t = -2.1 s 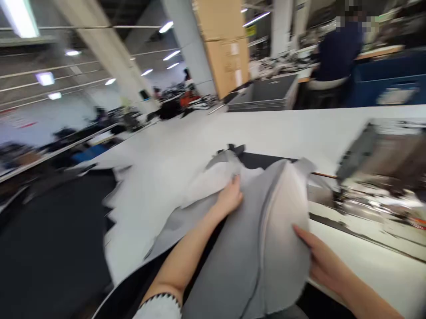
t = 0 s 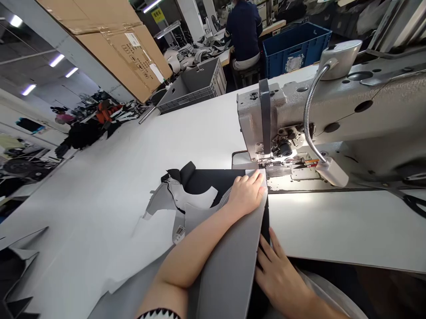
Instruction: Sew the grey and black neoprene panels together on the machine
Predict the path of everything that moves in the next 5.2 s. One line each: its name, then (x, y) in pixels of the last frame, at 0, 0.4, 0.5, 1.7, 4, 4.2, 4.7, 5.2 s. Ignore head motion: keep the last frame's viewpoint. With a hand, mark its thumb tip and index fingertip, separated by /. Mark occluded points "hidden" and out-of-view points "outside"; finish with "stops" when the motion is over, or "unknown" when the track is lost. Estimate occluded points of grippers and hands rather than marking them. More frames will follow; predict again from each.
grey and black neoprene panel assembly: (206, 244) (206, 241) (207, 241) (213, 240) hidden (223, 181) (204, 221) (208, 241)
left hand: (263, 187)/(262, 175) (265, 184)/(263, 173) (265, 183)/(263, 172) (261, 178)/(262, 175) unknown
right hand: (248, 270)/(243, 255) (250, 272)/(245, 256) (252, 270)/(246, 254) (256, 289)/(246, 273) unknown

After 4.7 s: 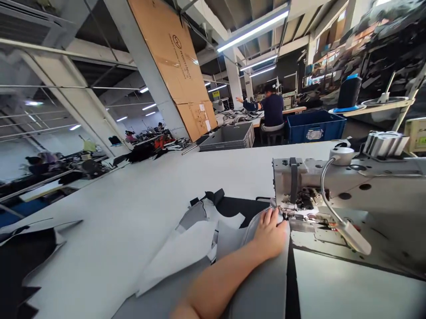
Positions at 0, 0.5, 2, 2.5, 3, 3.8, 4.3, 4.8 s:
grey and black neoprene panel assembly: (223, 257) (226, 281) (228, 271) (239, 266) (237, 271) (233, 272) (242, 266) (243, 265)
long white plastic strip: hidden hidden (306, 281) (299, 271) (305, 292) (321, 316) (303, 304) (305, 302)
left hand: (286, 235)/(286, 224) (283, 233)/(286, 222) outside (281, 229)/(285, 221) (281, 227)/(285, 219) outside (287, 239)/(290, 228) (286, 229)/(287, 222)

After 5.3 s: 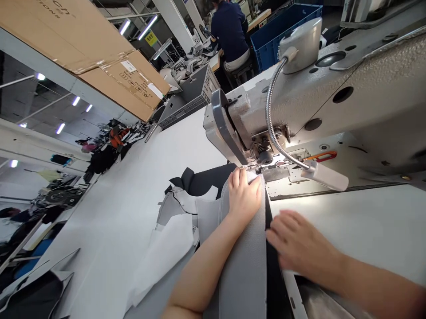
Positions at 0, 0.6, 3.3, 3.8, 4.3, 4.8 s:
grey and black neoprene panel assembly: (216, 244) (212, 252) (220, 229) (206, 219) (217, 241) (221, 233)
long white plastic strip: (283, 261) (274, 222) (266, 193) hidden hidden hidden
left hand: (257, 183)/(260, 178) (256, 225)/(256, 191) (237, 145)/(231, 140) (249, 193)/(245, 171) (245, 230)/(253, 201) (255, 215)/(260, 190)
right hand: (272, 246)/(272, 240) (267, 310)/(258, 300) (269, 235)/(258, 226) (274, 238)/(264, 233) (284, 251)/(276, 250) (288, 243)/(271, 238)

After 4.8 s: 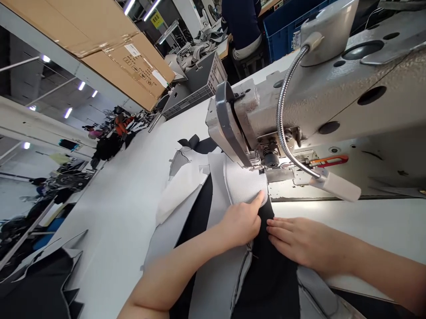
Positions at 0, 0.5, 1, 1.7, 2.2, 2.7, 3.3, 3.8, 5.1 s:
grey and black neoprene panel assembly: (220, 230) (218, 220) (219, 219) (218, 221) (211, 221) (197, 215) (204, 212) (201, 211) (208, 196)
left hand: (255, 216)/(261, 191) (258, 195)/(262, 174) (250, 202)/(260, 187) (250, 194)/(261, 185) (257, 184)/(265, 178) (231, 196)/(247, 180) (259, 193)/(259, 192) (262, 181)/(263, 184) (254, 175)/(258, 176)
right hand: (286, 247)/(269, 240) (285, 219)/(263, 207) (296, 218)/(271, 211) (290, 209)/(265, 201) (279, 201)/(264, 195) (263, 218)/(264, 222) (267, 224)/(255, 214) (265, 209)/(250, 198) unknown

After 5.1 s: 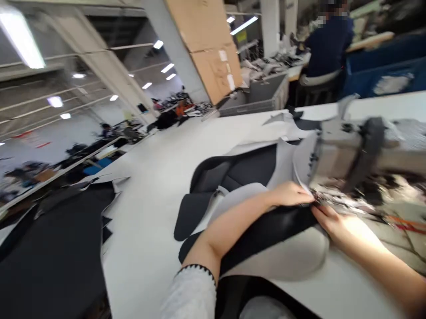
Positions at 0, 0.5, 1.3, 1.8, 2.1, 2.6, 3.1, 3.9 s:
grey and black neoprene panel assembly: (253, 199) (255, 208) (266, 203) (263, 204) (258, 207) (254, 210) (259, 205) (253, 214)
left hand: (314, 203)/(314, 205) (309, 209)/(304, 218) (302, 203)/(308, 213) (311, 215)/(305, 213) (314, 221)/(317, 215) (314, 225)/(318, 210) (313, 217)/(315, 209) (305, 230)/(309, 227)

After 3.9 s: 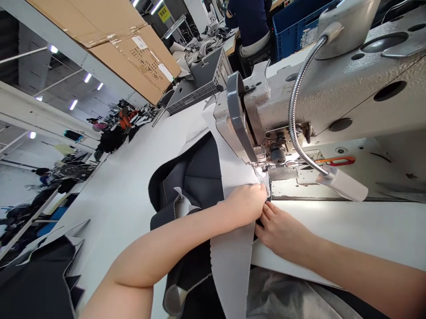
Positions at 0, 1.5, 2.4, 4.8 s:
grey and black neoprene panel assembly: (206, 208) (210, 201) (207, 201) (214, 201)
left hand: (255, 201)/(260, 195) (253, 173)/(251, 183) (261, 181)/(264, 180) (222, 219)/(225, 210)
right hand: (260, 230)/(256, 220) (263, 225)/(257, 212) (266, 223)/(265, 218) (259, 220)/(251, 213)

